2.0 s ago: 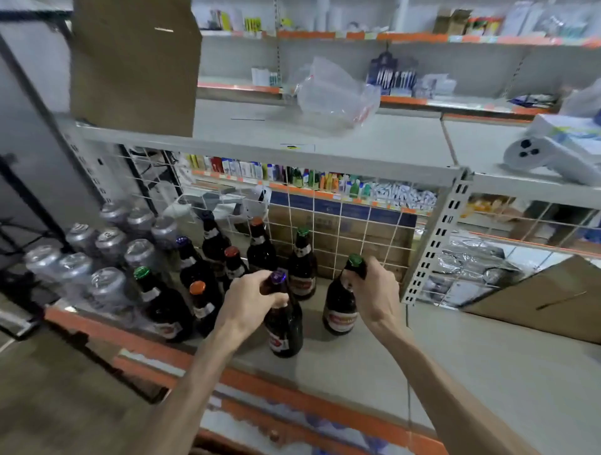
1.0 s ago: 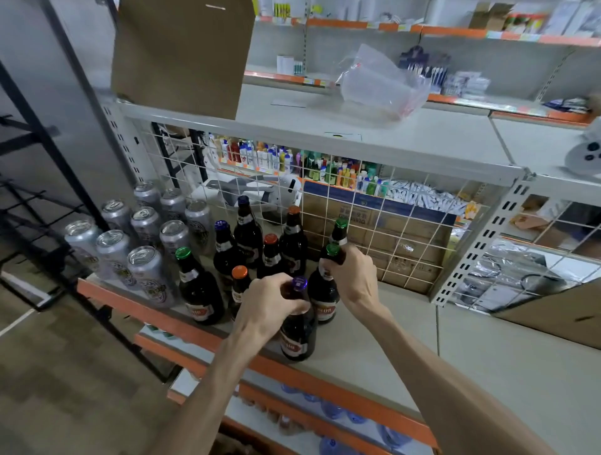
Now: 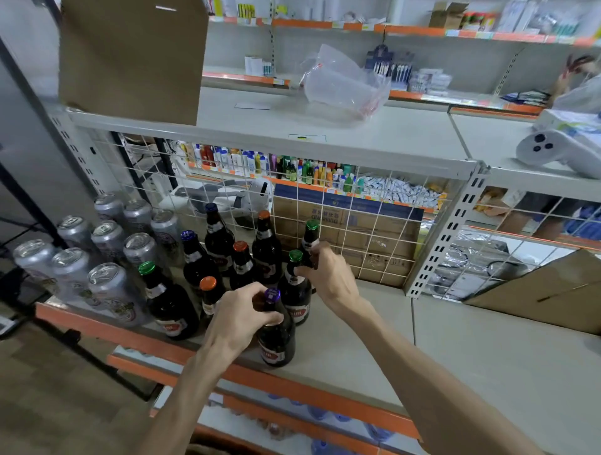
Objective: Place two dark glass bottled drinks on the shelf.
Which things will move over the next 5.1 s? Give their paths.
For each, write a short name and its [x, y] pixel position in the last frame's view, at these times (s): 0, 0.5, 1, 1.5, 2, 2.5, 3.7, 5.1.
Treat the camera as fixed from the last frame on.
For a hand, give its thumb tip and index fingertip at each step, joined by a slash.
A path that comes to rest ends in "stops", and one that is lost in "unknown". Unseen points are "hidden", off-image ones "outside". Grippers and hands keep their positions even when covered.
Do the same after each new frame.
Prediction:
dark glass bottle with green cap: [295, 291] [296, 291] [303, 281] stops
dark glass bottle with orange cap: hidden hidden outside outside outside outside [346, 311] [352, 310]
dark glass bottle with blue cap: hidden hidden outside outside outside outside [393, 295] [356, 268]
left hand: [283, 319]/[275, 305] [292, 314]/[285, 287] [457, 296]/[456, 272] outside outside outside [357, 282]/[354, 270] [377, 286]/[368, 264]
right hand: [297, 268]/[313, 252] [298, 272]/[310, 260] [452, 289]/[453, 282] outside outside outside [399, 261]/[409, 262] [370, 254]/[374, 242]

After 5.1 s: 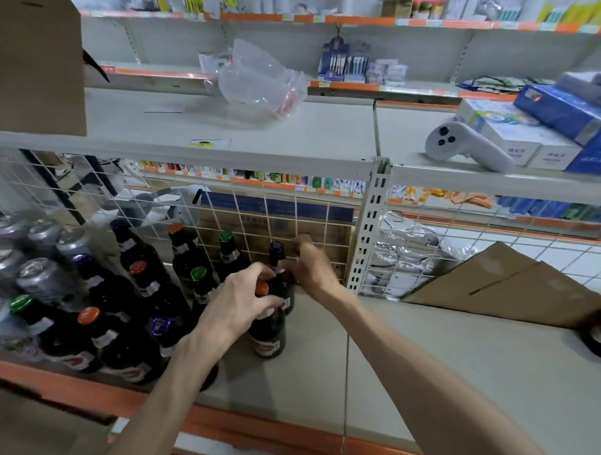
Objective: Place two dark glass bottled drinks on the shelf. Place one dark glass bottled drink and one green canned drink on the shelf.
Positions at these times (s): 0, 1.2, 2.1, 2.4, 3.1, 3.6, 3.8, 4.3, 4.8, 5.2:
dark glass bottle with red-orange cap: hidden outside [570, 334] [444, 321] [293, 370] [248, 383] [240, 375] [244, 367] stops
green drink can: hidden outside outside [534, 345] [386, 323] [340, 305] [325, 297] [321, 294] [321, 297] [325, 296]
left hand: [282, 300]/[274, 276] outside [581, 309]/[559, 305] [456, 290]/[427, 289] [302, 332]/[278, 340] [261, 359]/[237, 359] [251, 359]/[234, 353] [255, 359]/[236, 341] [262, 366]/[242, 325] [409, 341]/[389, 309]
right hand: [284, 264]/[290, 249] outside outside [526, 344]/[546, 332] [379, 320]/[393, 299] [327, 308]/[342, 289] [315, 299]/[332, 280] [315, 295]/[329, 276] [317, 301]/[326, 279] [418, 333]/[440, 308]

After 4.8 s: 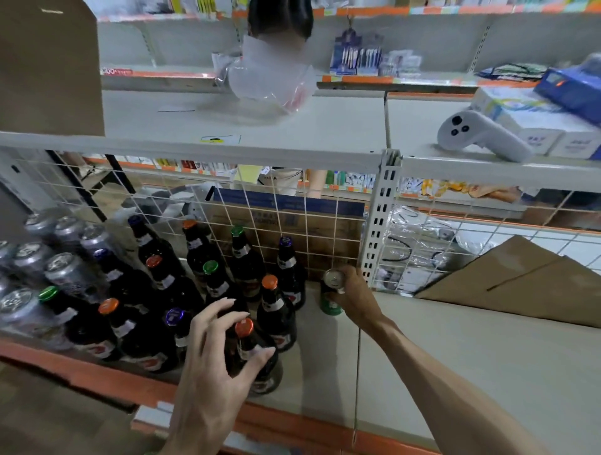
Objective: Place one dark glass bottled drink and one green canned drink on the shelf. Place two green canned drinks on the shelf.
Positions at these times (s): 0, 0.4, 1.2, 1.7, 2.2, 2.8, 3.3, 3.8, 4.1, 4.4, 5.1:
green drink can: outside outside outside outside [572, 302] [374, 326] [331, 334] [324, 334] [325, 330] stops
green drink can: outside outside outside outside outside [444, 328] [404, 336] [383, 339] [383, 340] [360, 363] [329, 388]
left hand: [270, 356]/[251, 316] [418, 335]/[398, 303] outside outside outside [401, 334]/[377, 299] [349, 340]/[336, 310] [339, 343]/[328, 315] [340, 340]/[330, 311] [337, 344]/[328, 313] [333, 319]/[327, 298]
right hand: [327, 296]/[337, 274] [430, 329]/[454, 303] outside outside outside [445, 332]/[454, 313] [405, 343]/[413, 308] [380, 346]/[390, 312] [380, 347]/[389, 312] [358, 369]/[365, 329] [325, 403]/[334, 356]

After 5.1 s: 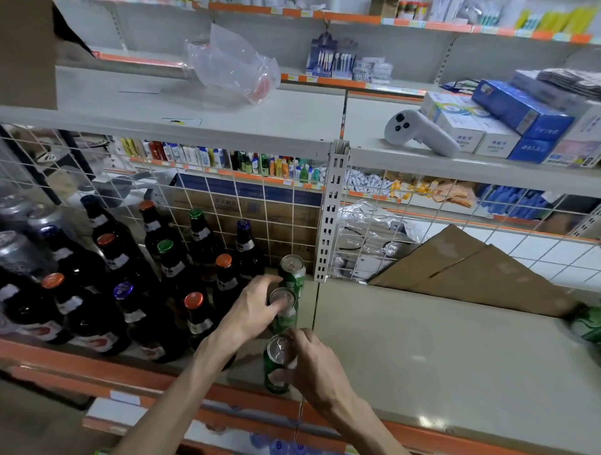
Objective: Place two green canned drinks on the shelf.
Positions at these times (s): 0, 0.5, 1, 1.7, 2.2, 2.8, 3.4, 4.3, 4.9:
green drink can: [279, 363] [290, 339] [304, 321] [290, 332] [281, 350] [268, 356] [270, 350] stops
left hand: [286, 298]/[282, 279] [275, 337]/[283, 311] [313, 338]/[310, 292] [301, 334]/[293, 293] [252, 305]/[274, 300] [282, 315]/[288, 281] [297, 306]/[285, 294] [467, 322]/[469, 308] outside
right hand: [273, 375]/[285, 333] [286, 337]/[297, 309] [293, 318]/[309, 290] [287, 313]/[290, 287] [275, 355]/[280, 314] [261, 372]/[272, 324] [360, 348]/[372, 322] outside outside

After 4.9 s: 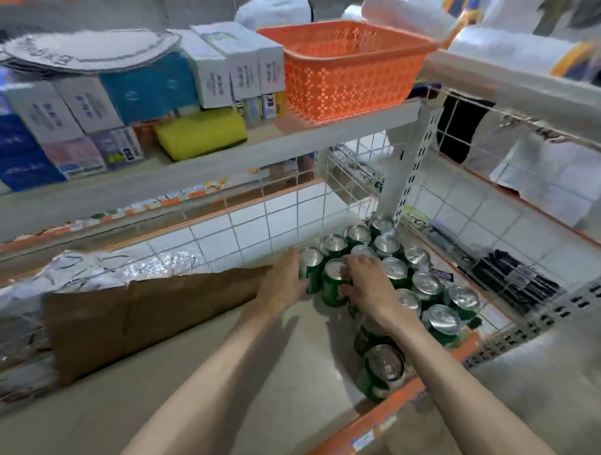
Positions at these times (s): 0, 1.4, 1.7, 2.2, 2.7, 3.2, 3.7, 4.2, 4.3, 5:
green drink can: [310, 269] [105, 369] [4, 424] outside outside outside hidden hidden hidden hidden
green drink can: [334, 282] [193, 342] [109, 375] [65, 400] [54, 410] stops
left hand: [322, 279]/[311, 251] [103, 340]/[77, 358] outside outside outside outside [54, 359]/[54, 336] [360, 334]/[362, 307] [375, 340]/[378, 306] [358, 296]/[382, 274]
right hand: [344, 286]/[345, 258] [164, 337]/[190, 332] [62, 376]/[92, 366] [9, 422]/[39, 390] outside/[24, 401] outside/[18, 396] [275, 357]/[292, 330] [389, 295]/[395, 281] [392, 292]/[392, 278] [387, 368]/[394, 344]

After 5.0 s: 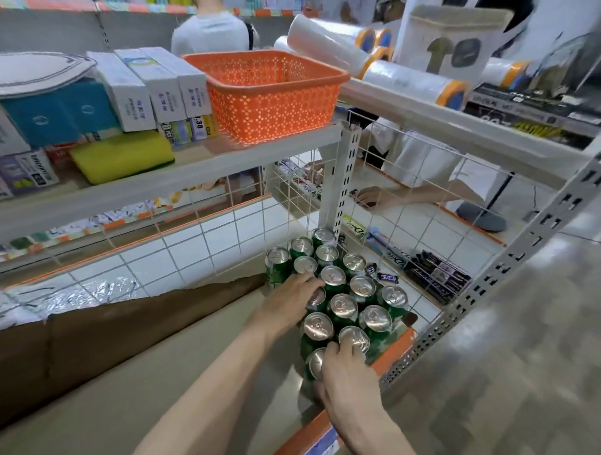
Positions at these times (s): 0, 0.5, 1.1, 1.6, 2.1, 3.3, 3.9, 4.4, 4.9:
green drink can: [315, 300] [221, 314] outside outside outside outside stops
green drink can: [316, 368] [236, 346] outside outside outside outside stops
green drink can: [316, 335] [316, 335] [316, 335] [316, 335] [316, 335] [316, 335] [316, 335] [312, 339] [130, 414]
green drink can: [353, 342] [353, 342] [353, 342] [353, 342] [353, 342] [353, 342] [353, 342] [346, 353] [212, 398]
left hand: [301, 305]/[322, 282] [221, 318]/[226, 283] outside outside outside outside [302, 342]/[300, 313] [321, 346]/[319, 324] [121, 422]/[133, 385]
right hand: [326, 371]/[333, 347] [237, 340]/[250, 331] outside/[7, 419] outside outside outside/[88, 402] [346, 333]/[354, 314] [342, 354]/[350, 313] [203, 390]/[208, 361]

